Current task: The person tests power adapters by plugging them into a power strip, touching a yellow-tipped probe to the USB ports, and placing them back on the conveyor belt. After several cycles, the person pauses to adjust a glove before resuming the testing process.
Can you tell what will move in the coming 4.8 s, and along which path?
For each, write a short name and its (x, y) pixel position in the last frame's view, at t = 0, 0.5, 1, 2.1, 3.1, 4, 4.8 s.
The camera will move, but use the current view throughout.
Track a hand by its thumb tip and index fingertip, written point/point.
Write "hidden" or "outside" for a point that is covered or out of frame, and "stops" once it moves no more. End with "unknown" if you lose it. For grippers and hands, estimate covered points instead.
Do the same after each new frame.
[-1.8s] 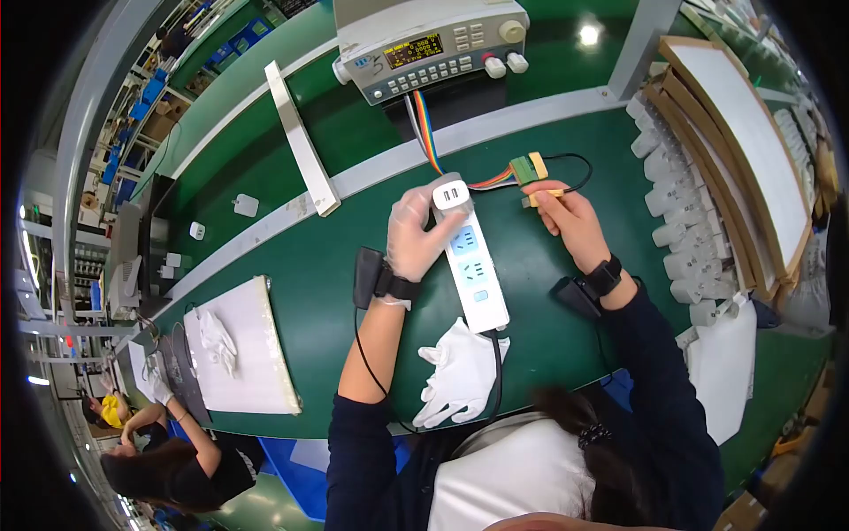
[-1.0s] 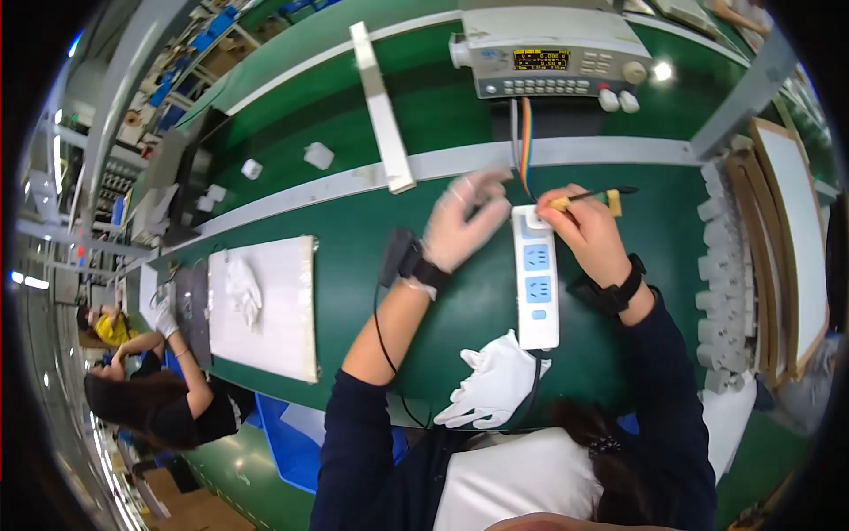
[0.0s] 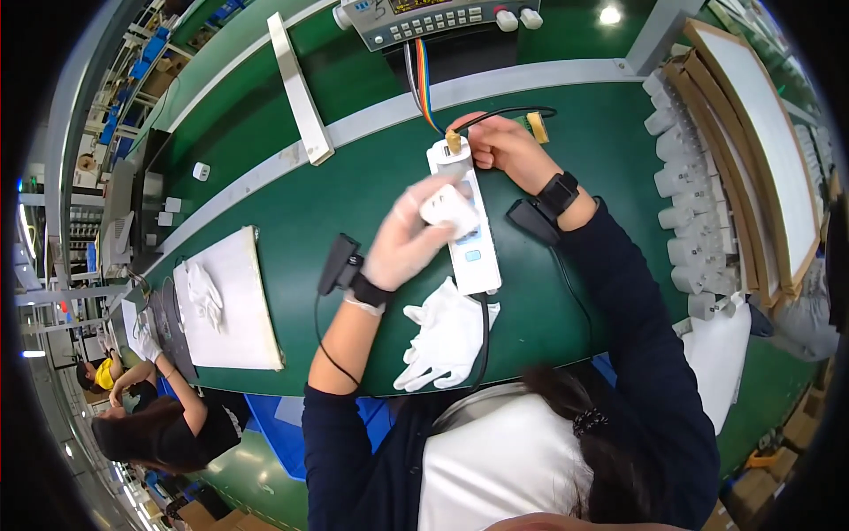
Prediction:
yellow-tipped USB test probe: (454, 141) (456, 145) (458, 142) (480, 226) (464, 244) (472, 229) (503, 214)
white USB power adapter: (450, 153) (450, 153) (451, 159) (361, 85) (380, 79) hidden hidden
white USB power adapter: (448, 210) (478, 228) stops
white USB power adapter: (200, 171) (200, 171) (200, 171) (200, 171) hidden (462, 147) (458, 156)
left hand: (452, 229)/(453, 180) (474, 244)/(490, 199) (468, 171)/(465, 127) (368, 93)/(353, 66) (234, 160)/(233, 153) (454, 168)/(459, 135) (470, 159)/(463, 112)
right hand: (471, 133)/(448, 133) (474, 131)/(453, 133) (458, 150)/(451, 144) (484, 233)/(474, 221) (471, 206)/(459, 218) (482, 192)/(470, 208) (508, 202)/(491, 198)

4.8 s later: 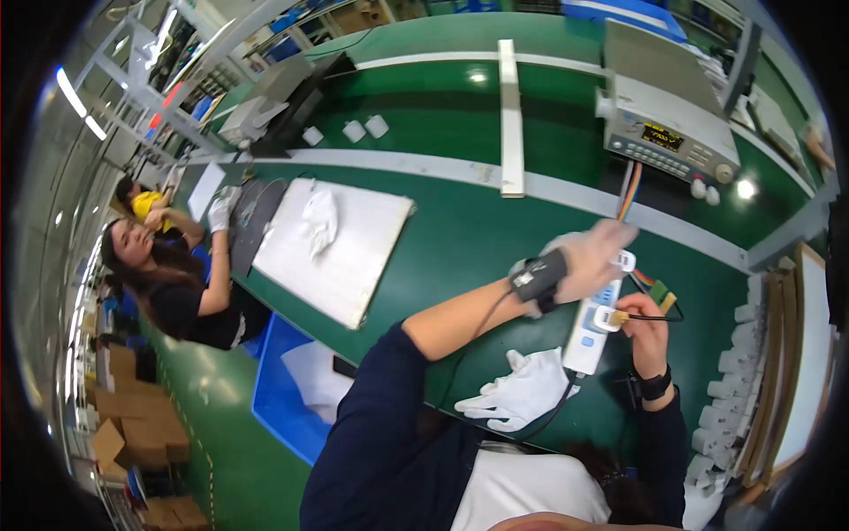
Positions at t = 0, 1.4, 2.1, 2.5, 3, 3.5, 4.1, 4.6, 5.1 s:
yellow-tipped USB test probe: (618, 317) (613, 260) (616, 269) (625, 264) (638, 233) (636, 211) (629, 207) (631, 217) (625, 231)
white USB power adapter: (606, 319) (557, 165) (576, 171) stops
left hand: (615, 265)/(630, 229) (553, 170)/(559, 142) (548, 209)/(552, 180) (548, 211)/(559, 202) (552, 203)/(557, 195) (518, 241)/(529, 221) (488, 258)/(495, 241) (487, 265)/(494, 250) (479, 274)/(487, 256)
right hand: (627, 311)/(615, 302) (619, 263)/(612, 250) (620, 259)/(612, 259) (627, 263)/(619, 255) (632, 242)/(623, 234) (638, 221)/(628, 218) (633, 223)/(622, 215) (632, 233)/(624, 222) (628, 242)/(620, 230)

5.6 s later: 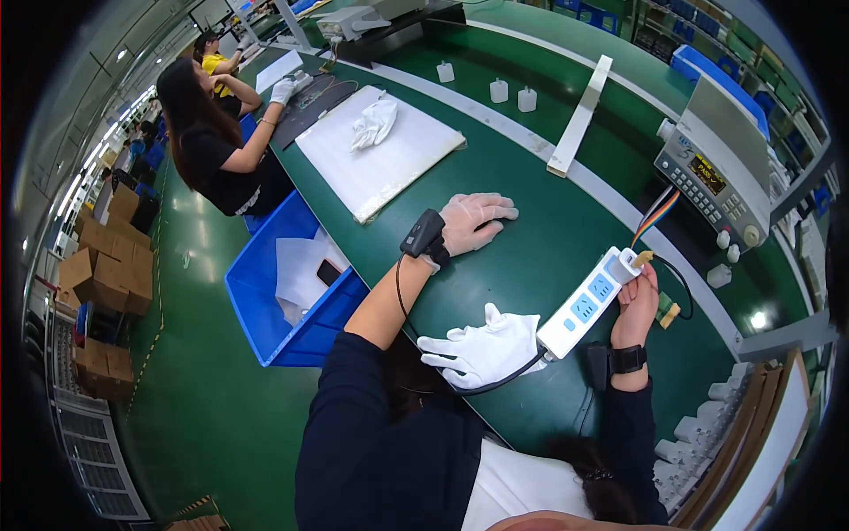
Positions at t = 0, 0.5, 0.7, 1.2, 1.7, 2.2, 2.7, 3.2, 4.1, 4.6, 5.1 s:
yellow-tipped USB test probe: (642, 259) (638, 267) (630, 273) (619, 284) (624, 267) (620, 262) (634, 263) (607, 309) (591, 316) stops
white USB power adapter: (625, 264) (625, 264) (625, 264) (625, 264) (625, 264) (625, 264) (621, 265) (630, 262) (638, 170) (648, 182) (648, 182)
white USB power adapter: (527, 100) (527, 100) (527, 100) (563, 145) (610, 222) (588, 311) (595, 305) stops
white USB power adapter: (499, 92) (499, 92) (499, 92) (499, 92) (499, 92) (499, 92) (499, 92) (499, 92) (499, 92) (555, 139) (629, 221)
left hand: (495, 223)/(510, 213) (496, 231)/(510, 220) (493, 227)/(509, 213) (532, 119)/(537, 117) (591, 237)/(617, 214) (563, 321)/(600, 308) (605, 279)/(626, 254) (614, 282)/(635, 261) (624, 178)/(624, 162) (525, 126)/(541, 113) (611, 221)/(632, 204)
right hand: (642, 268)/(637, 256) (638, 276)/(634, 262) (634, 281)/(630, 267) (626, 286)/(619, 273) (632, 277)/(625, 262) (630, 276)/(624, 260) (631, 265)/(628, 256) (604, 311)/(599, 308) (577, 327)/(586, 303) (596, 312)/(584, 304) (601, 309)/(591, 298)

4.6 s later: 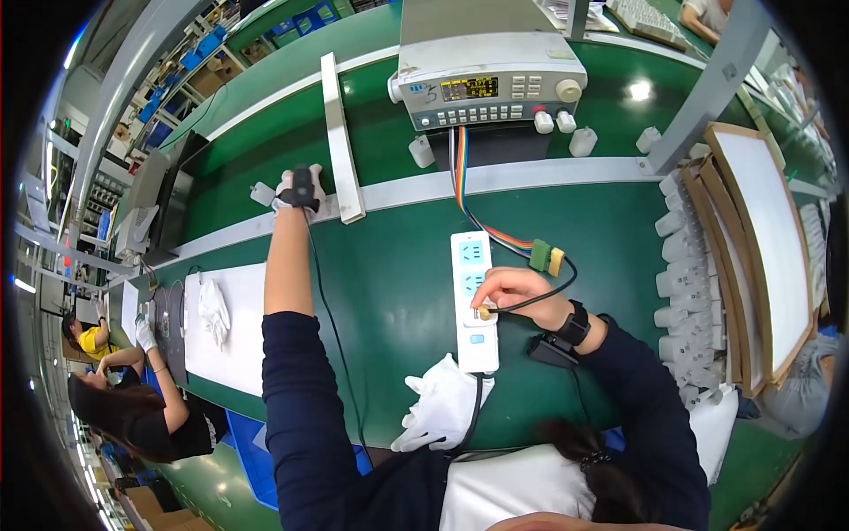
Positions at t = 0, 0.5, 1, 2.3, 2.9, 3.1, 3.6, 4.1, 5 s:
yellow-tipped USB test probe: (484, 312) (485, 304) (484, 308) (476, 234) (477, 241) (481, 226) (479, 232) (483, 225) (503, 275)
white USB power adapter: (478, 315) (478, 315) (478, 315) (376, 166) (415, 164) stops
white USB power adapter: (349, 191) (436, 212) (472, 244) (473, 244) (473, 244) (473, 244) (473, 244) (473, 238) (481, 237)
white USB power adapter: (263, 194) (263, 194) (263, 194) (263, 194) (298, 184) (364, 197) (484, 312) stops
left hand: (312, 190)/(315, 165) (431, 217)/(436, 179) (471, 255)/(482, 224) (385, 163)/(381, 138) (300, 182)/(297, 181) (355, 205)/(357, 187) (477, 323)/(483, 286) (459, 248)/(461, 219) (469, 250)/(472, 225)
right hand: (490, 303)/(475, 306) (492, 296)/(475, 295) (495, 313)/(475, 300) (489, 236)/(470, 226) (494, 237)/(471, 233) (504, 223)/(478, 221) (499, 229)/(475, 222) (482, 242)/(468, 229) (509, 264)/(500, 266)

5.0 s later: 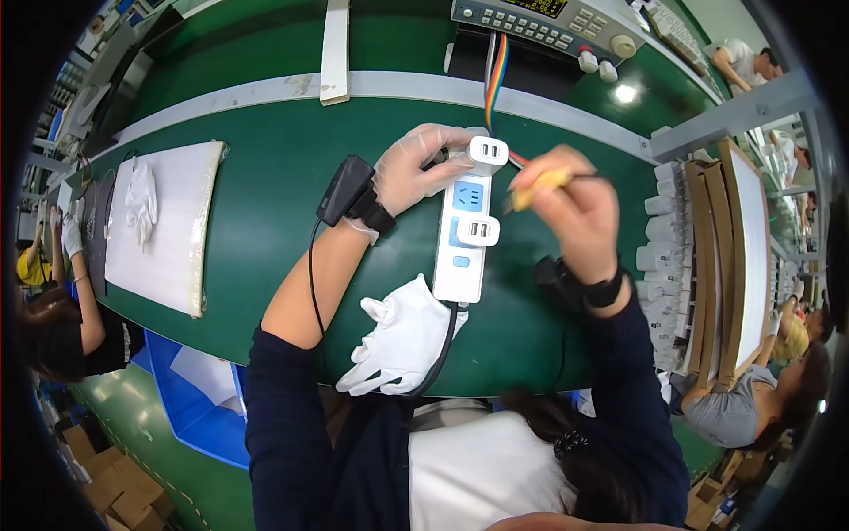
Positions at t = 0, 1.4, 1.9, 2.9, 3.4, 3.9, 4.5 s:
yellow-tipped USB test probe: (529, 194) (435, 230) (424, 218) (471, 230) (438, 222) (451, 228) (485, 223)
white USB power adapter: (487, 153) (407, 44) hidden hidden hidden hidden hidden
left hand: (468, 163)/(476, 139) (417, 57)/(399, 17) (408, 51)/(390, 12) (401, 141)/(404, 97) (388, 139)/(399, 100) (384, 135)/(394, 97) (471, 228)/(494, 171)
right hand: (543, 183)/(526, 183) (497, 185)/(468, 192) (476, 184)/(453, 193) (499, 195)/(479, 199) (473, 192)/(455, 195) (479, 204)/(462, 203) (497, 218)/(482, 211)

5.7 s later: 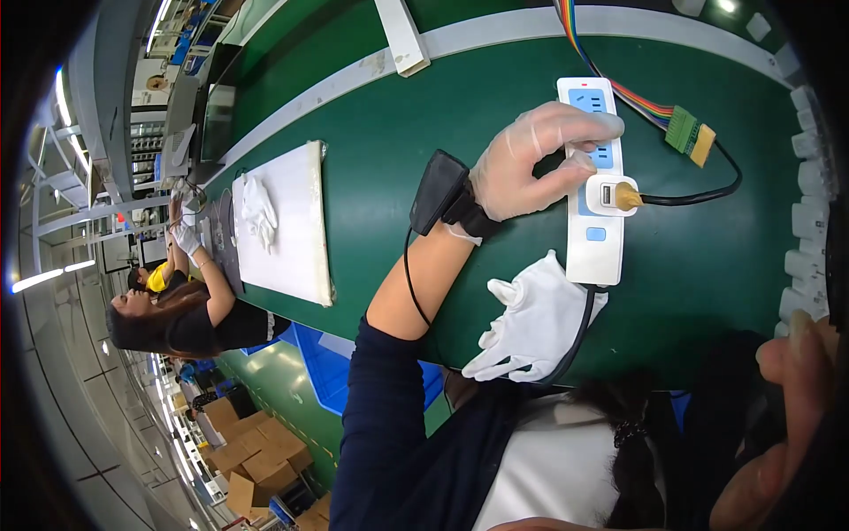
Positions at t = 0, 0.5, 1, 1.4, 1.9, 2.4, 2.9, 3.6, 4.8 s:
left hand: (584, 172)/(608, 136) (584, 175)/(605, 135) (577, 169)/(601, 135) (567, 157)/(571, 88) (574, 141)/(524, 47) (580, 153)/(545, 57) (588, 186)/(593, 80) (595, 249)/(631, 91) (422, 272)/(541, 32)
right hand: (621, 413)/(656, 310) (651, 305)/(711, 17) (540, 183)/outside (554, 170)/outside (599, 143)/outside (579, 173)/(569, 77) (573, 208)/(590, 187) (555, 240)/(569, 232) (524, 227)/(543, 186)

